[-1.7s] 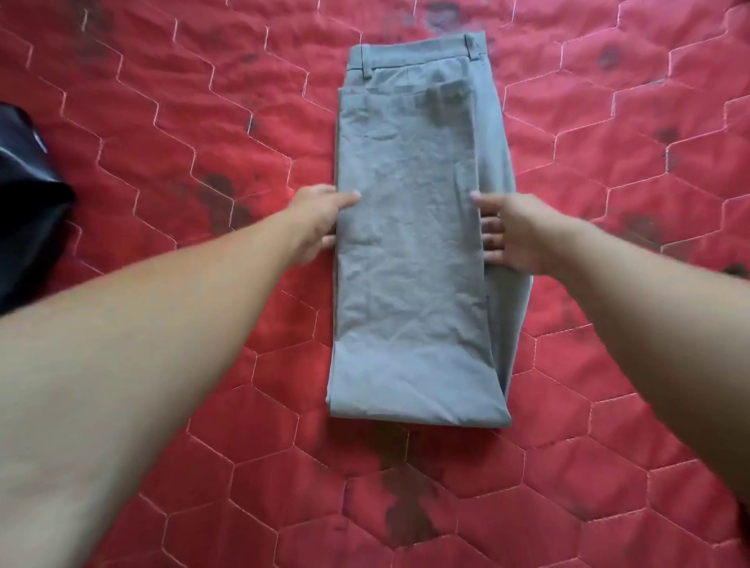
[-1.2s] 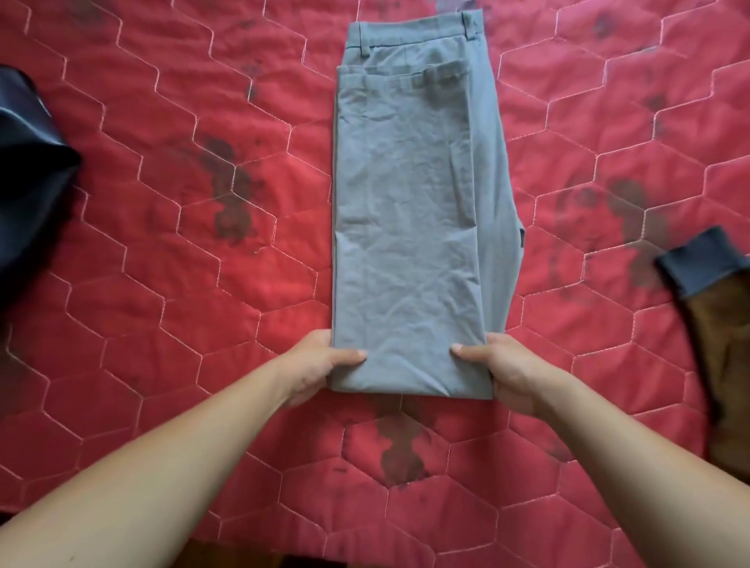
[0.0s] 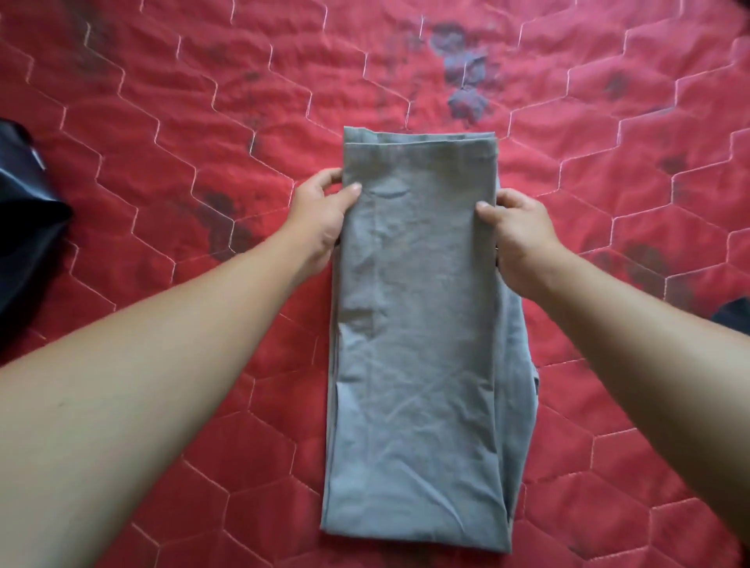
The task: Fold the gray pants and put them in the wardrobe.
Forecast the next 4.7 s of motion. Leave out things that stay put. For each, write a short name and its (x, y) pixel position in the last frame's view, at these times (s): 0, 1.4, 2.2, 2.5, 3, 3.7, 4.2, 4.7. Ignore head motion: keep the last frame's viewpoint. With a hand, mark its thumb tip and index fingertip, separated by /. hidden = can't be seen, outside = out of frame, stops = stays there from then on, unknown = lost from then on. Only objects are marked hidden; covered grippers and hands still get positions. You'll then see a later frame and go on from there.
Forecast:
gray pants: (422, 340) (424, 323) (426, 333) (427, 332) (441, 293) (425, 340) (425, 300) (425, 282)
left hand: (359, 192)/(360, 179) (390, 443)/(382, 386) (335, 488)/(351, 454) (300, 486)/(349, 456) (337, 302)/(350, 302) (359, 388)/(360, 374) (351, 259)/(354, 253) (357, 241)/(327, 218)
right hand: (473, 212)/(466, 207) (426, 447)/(428, 394) (499, 503)/(486, 467) (532, 509)/(474, 473) (547, 313)/(529, 336) (482, 393)/(468, 390) (487, 261)/(476, 258) (495, 242)/(515, 223)

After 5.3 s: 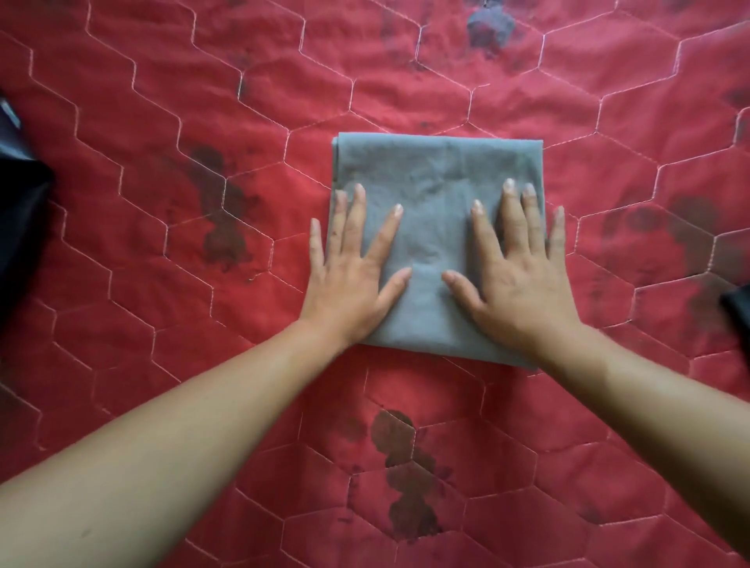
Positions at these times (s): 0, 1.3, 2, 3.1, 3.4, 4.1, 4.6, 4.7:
gray pants: (434, 244) (431, 428) (434, 279) (433, 273) (433, 273) (427, 316) hidden hidden
left hand: (405, 272)/(393, 211) (368, 355)/(379, 338) (350, 415)/(368, 382) (420, 250)/(405, 189) (384, 303)/(368, 247) (360, 310)/(372, 276) unknown
right hand: (449, 273)/(483, 207) (489, 374)/(496, 353) (484, 426)/(492, 384) (432, 246)/(451, 192) (463, 312)/(497, 264) (501, 324)/(495, 260) unknown

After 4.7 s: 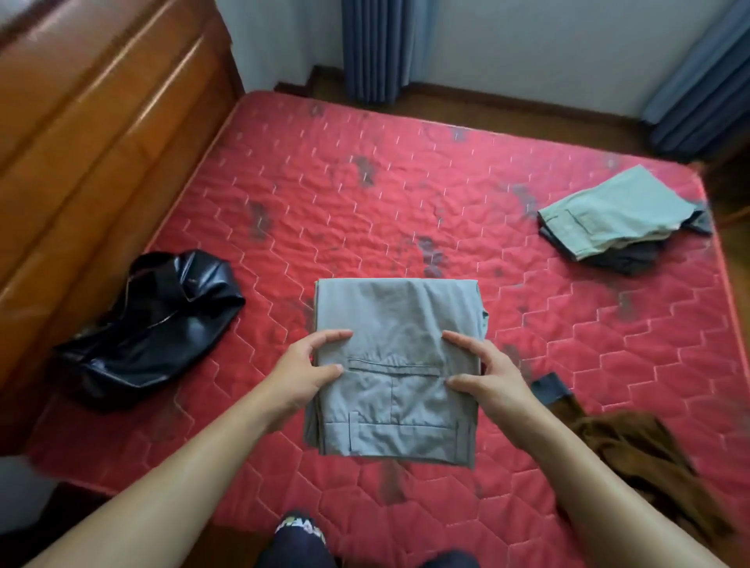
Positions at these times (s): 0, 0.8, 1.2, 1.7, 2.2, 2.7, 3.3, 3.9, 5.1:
gray pants: (396, 368) outside hidden hidden hidden hidden hidden hidden hidden
left hand: (341, 373)/(355, 337) outside unknown
right hand: (448, 385)/(442, 336) outside unknown

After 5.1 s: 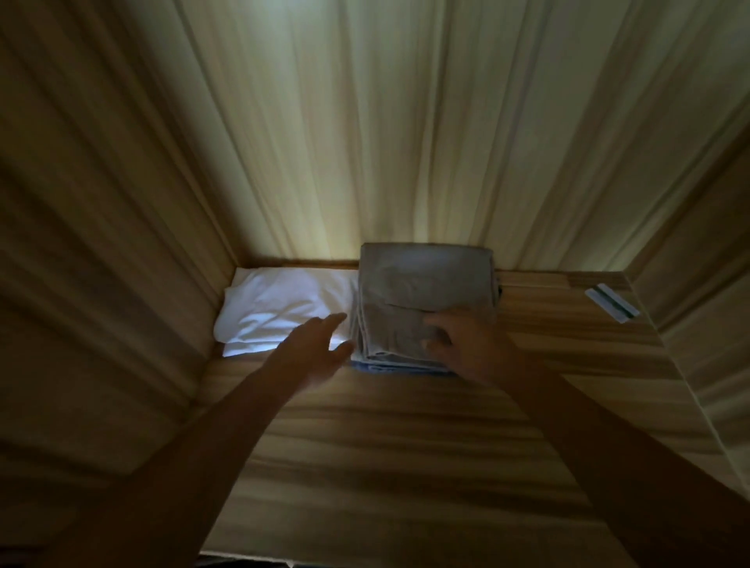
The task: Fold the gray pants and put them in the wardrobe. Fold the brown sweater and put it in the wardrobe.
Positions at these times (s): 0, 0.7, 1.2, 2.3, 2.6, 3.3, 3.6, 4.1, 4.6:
left hand: (351, 340)/(344, 310) outside/(156, 565) unknown
right hand: (425, 340)/(429, 331) outside/(317, 499) outside unknown

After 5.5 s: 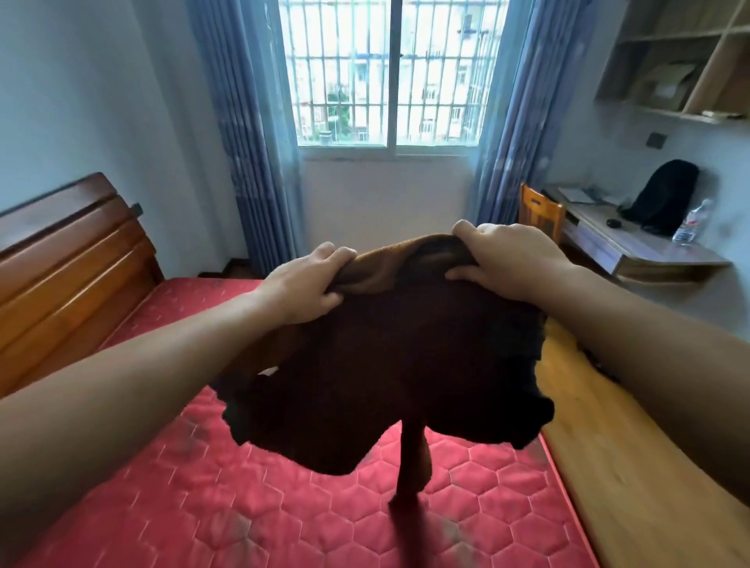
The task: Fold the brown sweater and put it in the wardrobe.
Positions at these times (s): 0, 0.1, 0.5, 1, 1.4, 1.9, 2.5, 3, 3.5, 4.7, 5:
brown sweater with blue-gray trim: (393, 345) (389, 347) (349, 342) (359, 397) (335, 385) (364, 385) (336, 385) (250, 353) (213, 346) (272, 425) (289, 402)
left hand: (339, 294)/(355, 259) (315, 282)/(332, 263) (261, 318)/(278, 299) (319, 314)/(332, 311) (315, 291)/(323, 289) (326, 316)/(329, 319) (325, 263)/(318, 253) (123, 249)/(127, 265) (68, 267)/(88, 270) (193, 387)/(216, 367) (222, 338)/(243, 316)
right hand: (444, 271)/(462, 239) (444, 277)/(463, 244) (393, 265)/(401, 265) (331, 318)/(348, 285) (373, 314)/(366, 310) (335, 273)/(340, 271) (375, 382)/(363, 369) (306, 266)/(321, 274) (332, 276)/(330, 280) (337, 381)/(324, 360) (334, 337)/(322, 316)

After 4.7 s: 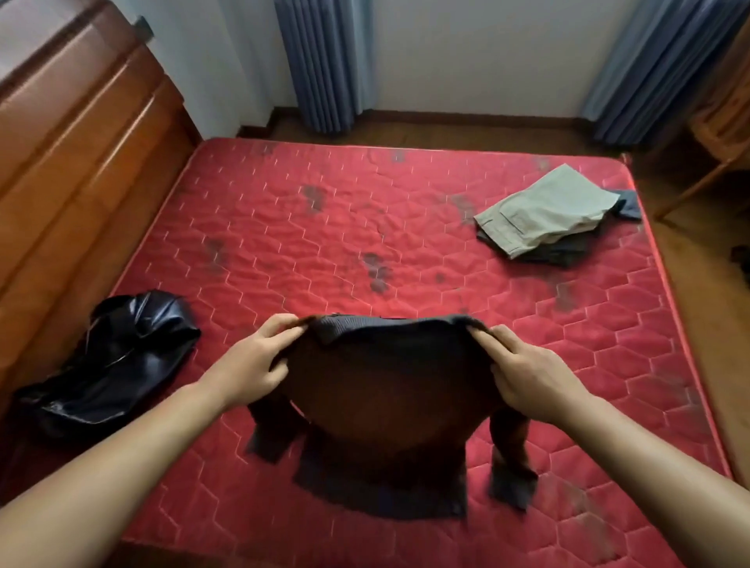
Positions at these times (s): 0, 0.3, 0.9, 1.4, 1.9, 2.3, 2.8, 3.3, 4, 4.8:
brown sweater with blue-gray trim: (387, 404) (391, 348) (395, 360) (395, 360) (395, 360) (395, 360) (395, 360) (393, 360) (383, 359) (383, 358)
left hand: (278, 363)/(305, 329) (298, 259)/(324, 225) (374, 330)/(374, 310) (374, 306)/(371, 289) (371, 353)/(368, 333) (359, 420)/(358, 396) (314, 441)/(314, 429) (361, 437)/(361, 411) (430, 417)/(425, 422) (417, 426)/(399, 413)
right hand: (500, 375)/(474, 333) (461, 268)/(443, 233) (417, 333)/(422, 316) (425, 309)/(432, 296) (411, 361)/(420, 343) (416, 429)/(421, 404) (464, 455)/(467, 438) (487, 451)/(501, 431) (441, 424)/(442, 422) (431, 416)/(429, 410)

